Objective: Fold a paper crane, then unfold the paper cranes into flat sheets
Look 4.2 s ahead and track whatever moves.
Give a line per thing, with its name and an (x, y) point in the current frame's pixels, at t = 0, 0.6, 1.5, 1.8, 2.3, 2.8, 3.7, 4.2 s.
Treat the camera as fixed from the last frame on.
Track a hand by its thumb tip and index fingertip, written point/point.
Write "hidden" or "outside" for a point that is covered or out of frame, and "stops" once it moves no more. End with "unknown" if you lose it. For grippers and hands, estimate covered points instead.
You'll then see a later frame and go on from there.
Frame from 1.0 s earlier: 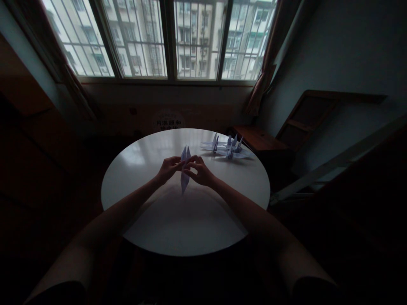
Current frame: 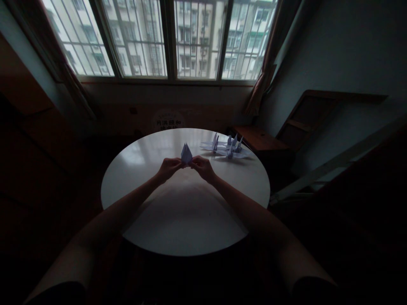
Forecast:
pale lavender paper crane: (186, 156) (186, 159) (185, 164) (185, 164) (187, 166) (186, 170) (184, 169) (182, 169)
left hand: (187, 164)/(185, 168) (187, 165)/(181, 161) (187, 164)/(185, 163) (186, 162)/(185, 154) (187, 162)/(187, 163) (186, 161)/(186, 166) (182, 157)/(184, 159) (181, 157)/(182, 159)
right hand: (187, 164)/(191, 165) (186, 165)/(192, 166) (186, 165)/(188, 158) (187, 164)/(186, 157) (189, 163)/(185, 156) (188, 165)/(184, 159) (184, 169)/(193, 175) (183, 172)/(188, 180)

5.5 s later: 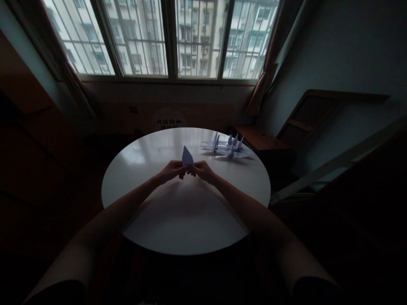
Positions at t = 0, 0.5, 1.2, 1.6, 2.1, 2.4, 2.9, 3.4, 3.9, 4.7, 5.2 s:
pale lavender paper crane: (187, 158) (186, 159) (184, 168) (184, 170) (184, 161) (184, 159) (186, 161) (186, 158) (187, 158) (188, 158) (184, 164)
left hand: (190, 170)/(190, 171) (189, 169)/(188, 173) (185, 162)/(182, 166) (185, 160)/(184, 164) (180, 156)/(184, 155) (188, 167)/(189, 161) (189, 169)/(189, 162) (189, 168)/(188, 163) (188, 166)/(186, 164) (187, 163)/(185, 160) (185, 161)/(183, 159)
right hand: (186, 165)/(188, 174) (187, 163)/(189, 176) (184, 169)/(189, 181) (182, 177)/(187, 182) (188, 163)/(188, 171) (190, 160)/(189, 169) (188, 160)/(189, 165) (188, 162)/(190, 162) (187, 163)/(190, 163) (188, 163)/(190, 162) (184, 169)/(187, 166)

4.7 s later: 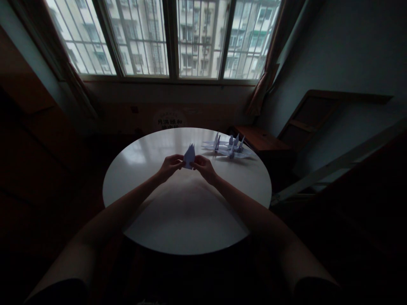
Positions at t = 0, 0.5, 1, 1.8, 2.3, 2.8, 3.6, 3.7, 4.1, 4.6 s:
pale lavender paper crane: (189, 158) (185, 164) (185, 168) (184, 170) (183, 170) (182, 170) stops

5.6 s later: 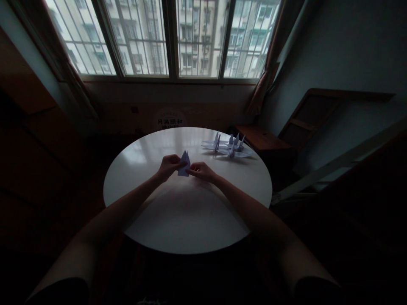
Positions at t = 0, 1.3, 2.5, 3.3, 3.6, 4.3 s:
pale lavender paper crane: (184, 165) (185, 157) (186, 156) (184, 158) stops
left hand: (188, 164)/(181, 165) (186, 160)/(180, 149) (186, 162)/(184, 150) (185, 159)/(182, 153) (184, 157)/(181, 154) (186, 161)/(180, 149)
right hand: (185, 171)/(190, 175) (188, 164)/(191, 158) (189, 164)/(190, 154) (187, 166)/(188, 155) stops

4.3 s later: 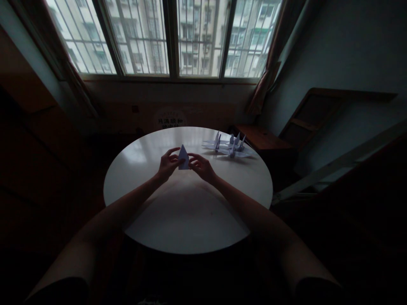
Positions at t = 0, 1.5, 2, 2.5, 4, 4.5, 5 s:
pale lavender paper crane: (183, 158) (189, 159) (189, 162) stops
left hand: (186, 160)/(180, 149) (186, 160)/(187, 160) (188, 164)/(186, 158) (188, 163)/(186, 162) (190, 164)/(189, 161) (189, 165)/(190, 159) (191, 167)/(186, 158)
right hand: (188, 165)/(187, 156) (192, 164)/(192, 164) (190, 163)/(195, 158) (190, 165)/(194, 154) (188, 163)/(193, 170) (189, 164)/(195, 169) (189, 162)/(196, 168)

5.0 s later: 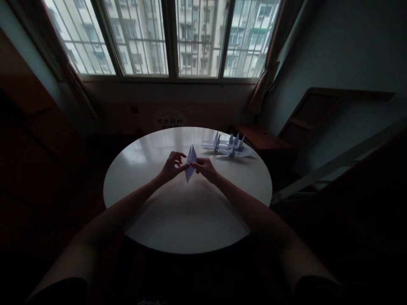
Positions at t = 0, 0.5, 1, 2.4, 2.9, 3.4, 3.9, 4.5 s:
left hand: (190, 167)/(186, 158) (189, 160)/(189, 162) (189, 163)/(184, 151) (189, 166)/(189, 157) (188, 163)/(184, 154) (190, 169)/(189, 159) (189, 163)/(187, 167) (190, 164)/(187, 169)
right hand: (189, 162)/(196, 168) (188, 162)/(191, 168) (188, 164)/(191, 154) (193, 163)/(193, 163) (191, 163)/(195, 158) (188, 166)/(193, 160) (188, 164)/(193, 168) (187, 165)/(191, 173)

